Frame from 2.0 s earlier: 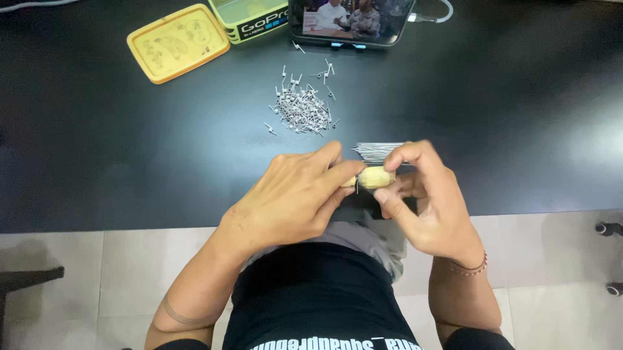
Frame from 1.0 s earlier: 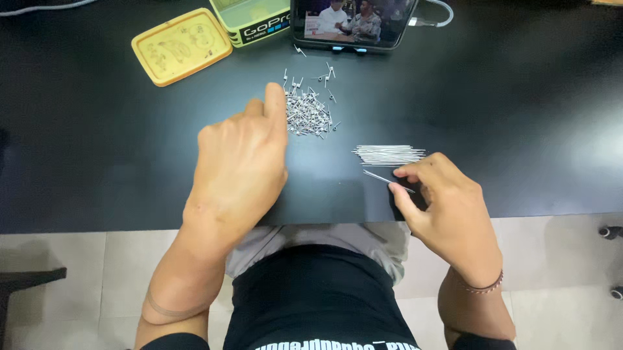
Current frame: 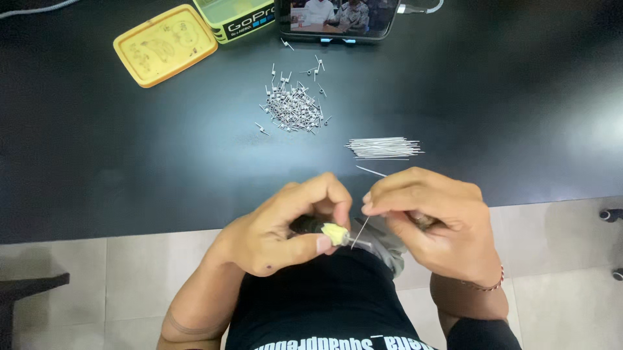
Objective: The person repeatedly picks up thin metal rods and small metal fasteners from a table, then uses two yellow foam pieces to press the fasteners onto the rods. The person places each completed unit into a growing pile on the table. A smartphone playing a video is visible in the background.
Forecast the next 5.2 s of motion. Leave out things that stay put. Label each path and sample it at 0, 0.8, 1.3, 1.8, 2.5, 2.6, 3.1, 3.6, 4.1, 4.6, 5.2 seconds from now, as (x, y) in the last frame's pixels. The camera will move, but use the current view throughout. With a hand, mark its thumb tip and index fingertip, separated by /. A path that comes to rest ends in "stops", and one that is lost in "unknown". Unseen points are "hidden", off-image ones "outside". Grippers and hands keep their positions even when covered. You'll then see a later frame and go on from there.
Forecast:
black-handled mandrel tool with yellow tip: (330, 232) (328, 192) (330, 187) (338, 191) (348, 192) (344, 188) (341, 184) (336, 184) (338, 187) (338, 183) (272, 123)
yellow barrel-shaped winding tool: (421, 218) (410, 214) (380, 178) (371, 184) (375, 185) (369, 181) (368, 178) (371, 176) (369, 182) (373, 173) hidden
thin metal rod: (360, 231) (353, 204) (350, 189) (352, 211) (353, 175) (353, 177) (349, 186) (350, 177) (353, 179) (351, 175) hidden
left hand: (333, 239)/(336, 225) (333, 202)/(343, 187) (342, 197)/(342, 181) (343, 203)/(345, 186) (343, 194)/(369, 175) (338, 191)/(361, 171) (340, 190)/(348, 174) (338, 191)/(333, 177) (337, 194)/(330, 185) (341, 198)/(330, 181) (277, 133)/(250, 97)
right hand: (381, 204)/(369, 214) (361, 213)/(355, 199) (385, 194)/(390, 166) (371, 193)/(377, 174) (391, 162)/(393, 202) (372, 179)/(373, 161) (370, 191)/(379, 173) (374, 179)/(374, 164) (378, 168)/(382, 197) (375, 182)/(373, 161) (390, 180)/(391, 181)

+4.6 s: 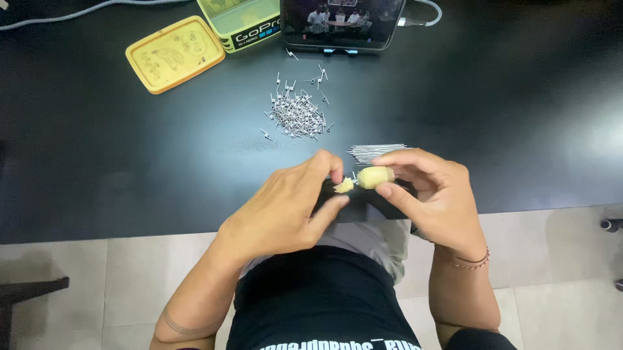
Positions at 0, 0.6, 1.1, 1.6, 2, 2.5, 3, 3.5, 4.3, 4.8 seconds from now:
black-handled mandrel tool with yellow tip: (342, 186) (278, 128) (278, 122) (276, 160) (279, 174) (336, 233) (339, 235) (333, 199) (337, 196) (351, 201)
yellow barrel-shaped winding tool: (376, 177) hidden hidden hidden (428, 187) (424, 223) (421, 229) (411, 224) (369, 189) (378, 195)
thin metal rod: hidden (382, 178) (382, 178) (379, 179) (394, 167) (364, 234) (356, 238) (353, 210) (355, 206) (360, 199)
left hand: (344, 201)/(334, 184) (282, 138)/(258, 103) (285, 129)/(273, 113) (293, 166)/(275, 150) (298, 178)/(279, 161) (339, 239)/(346, 224) (344, 239)/(347, 230) (338, 208)/(347, 195) (344, 204)/(349, 191) (347, 207)/(371, 182)
right hand: (378, 185)/(375, 165) (392, 184)/(393, 185) (394, 187)/(394, 188) (392, 186)/(393, 187) (406, 176)/(402, 178) (385, 209)/(371, 218) (381, 211)/(365, 222) (364, 222)/(358, 206) (381, 193)/(380, 185) (395, 176)/(389, 202)

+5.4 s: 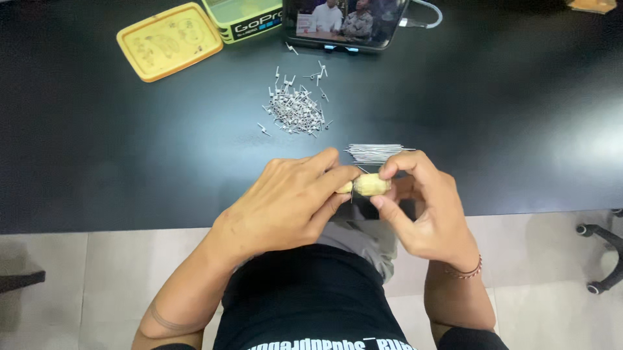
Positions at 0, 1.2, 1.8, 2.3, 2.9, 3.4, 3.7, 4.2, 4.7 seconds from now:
black-handled mandrel tool with yellow tip: (345, 188) hidden (287, 152) (334, 224) (337, 230) (326, 190) (330, 190) (335, 194) (341, 191)
yellow barrel-shaped winding tool: (373, 185) hidden hidden (432, 212) (412, 199) (396, 189) (387, 182) (369, 188) (370, 187)
thin metal rod: (363, 170) (363, 170) (363, 213) (385, 211) (365, 225) (363, 195) (359, 193) (354, 217) (350, 189)
left hand: (343, 192)/(351, 178) (256, 153)/(281, 128) (305, 158)/(291, 142) (340, 234)/(342, 220) (342, 237)/(343, 225) (328, 201)/(340, 186) (333, 200)/(343, 184) (342, 202)/(344, 187) (343, 198)/(349, 184)
right hand: (374, 197)/(387, 179) (408, 170)/(391, 164) (369, 216)/(369, 216) (391, 191)/(379, 203) (370, 206)/(361, 218) (395, 203)/(376, 198) (385, 200)/(398, 176) (368, 197)/(376, 177) (373, 200)/(383, 183)

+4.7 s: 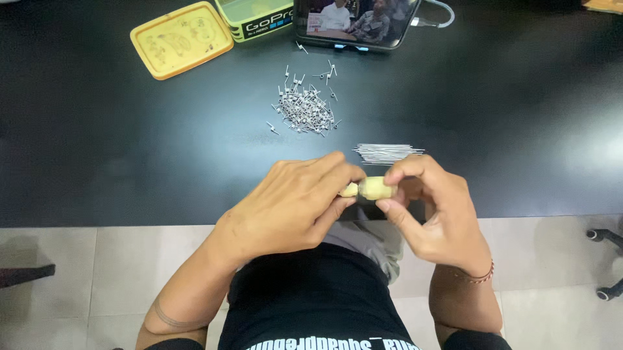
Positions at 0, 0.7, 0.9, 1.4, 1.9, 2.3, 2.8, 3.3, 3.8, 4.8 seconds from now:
black-handled mandrel tool with yellow tip: (349, 191) (348, 184) (356, 188) (353, 184) (329, 162) (310, 145) (310, 174) (356, 231) (350, 204) (352, 194)
yellow barrel-shaped winding tool: (378, 188) (377, 181) (380, 182) (381, 180) (436, 175) (440, 176) (445, 178) (438, 228) (420, 215) (387, 192)
thin metal rod: (359, 189) (360, 182) (361, 180) (364, 177) hidden hidden hidden hidden hidden hidden
thin metal rod: hidden hidden hidden hidden hidden hidden hidden (372, 236) (368, 214) (373, 211)
left hand: (350, 197)/(357, 184) (349, 190)/(346, 178) (351, 193)/(383, 166) (345, 183)/(349, 178) (315, 164)/(282, 104) (333, 164)/(307, 132) (334, 187)/(317, 159) (360, 239)/(367, 227) (355, 215)/(368, 200) (360, 202)/(362, 192)
right hand: (381, 201)/(391, 183) (381, 175)/(385, 186) (399, 161)/(391, 201) (393, 163)/(395, 201) (410, 163)/(402, 156) (407, 159)/(406, 161) (418, 161)/(416, 165) (394, 207)/(383, 221) (380, 220)/(376, 212) (386, 202)/(393, 182)

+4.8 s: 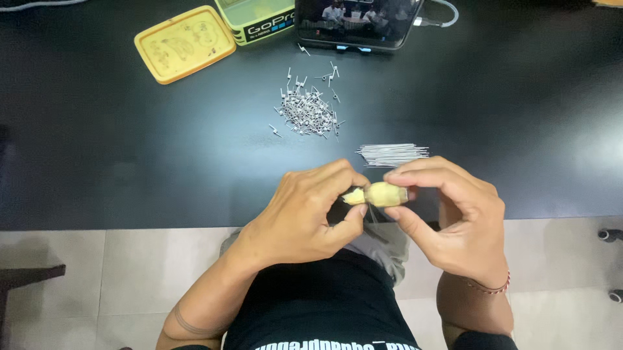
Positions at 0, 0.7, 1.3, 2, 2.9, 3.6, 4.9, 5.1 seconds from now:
black-handled mandrel tool with yellow tip: (351, 197) (355, 194) (360, 191) (344, 175) (307, 154) (310, 173) (345, 236) (345, 235)
yellow barrel-shaped winding tool: (386, 194) (384, 191) (385, 186) (396, 167) hidden hidden (428, 234) (427, 233)
bundle of thin metal rods: (392, 155) (392, 155) (392, 155) (392, 155) (395, 167) (395, 168) (378, 164) (378, 164)
thin metal rod: (373, 214) (368, 179) (366, 190) (358, 172) hidden hidden hidden hidden
left hand: (359, 205)/(362, 194) (354, 198)/(351, 187) (354, 195)/(380, 175) (346, 189)/(345, 164) (313, 165)/(308, 141) (324, 184)/(309, 161) (352, 242)/(355, 231) (351, 240)/(354, 229)
right hand: (386, 205)/(393, 185) (397, 182)/(398, 201) (404, 159)/(399, 205) (402, 173)/(398, 157) (401, 178)/(403, 165) (417, 173)/(416, 177) (385, 216)/(376, 228) (383, 216)/(374, 227)

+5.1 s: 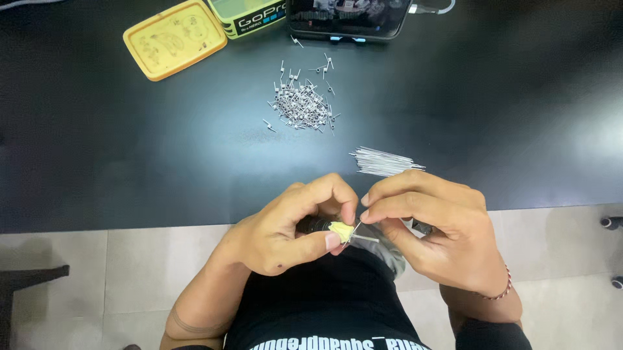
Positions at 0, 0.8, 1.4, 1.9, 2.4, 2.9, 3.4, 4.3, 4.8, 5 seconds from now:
black-handled mandrel tool with yellow tip: (336, 230) (331, 191) (336, 192) (351, 195) (351, 186) (344, 178) (344, 183) (287, 136) (326, 214) (335, 226)
yellow barrel-shaped winding tool: (421, 227) (394, 180) (368, 187) (379, 190) (373, 180) (372, 173) (377, 177) (409, 193) (432, 204) (424, 225)
thin metal rod: (353, 231) (355, 196) (356, 206) (356, 196) (356, 187) (352, 180) (357, 178) hidden hidden hidden
thin metal rod: hidden hidden hidden hidden hidden hidden hidden hidden (373, 205) (359, 232)
left hand: (343, 236)/(346, 225) (339, 201)/(344, 185) (342, 201)/(345, 186) (346, 200)/(378, 171) (343, 189)/(368, 168) (341, 182)/(356, 169) (349, 191)/(340, 174) (316, 156)/(278, 128) (332, 224)/(337, 208) (342, 235)/(346, 223)
right hand: (376, 210)/(366, 221) (389, 198)/(406, 176) (384, 185)/(377, 189) (395, 165)/(396, 203) (379, 173)/(371, 157) (372, 188)/(384, 169) (376, 182)/(377, 167) (397, 170)/(396, 174) (387, 188)/(382, 188) (376, 207)/(369, 218)

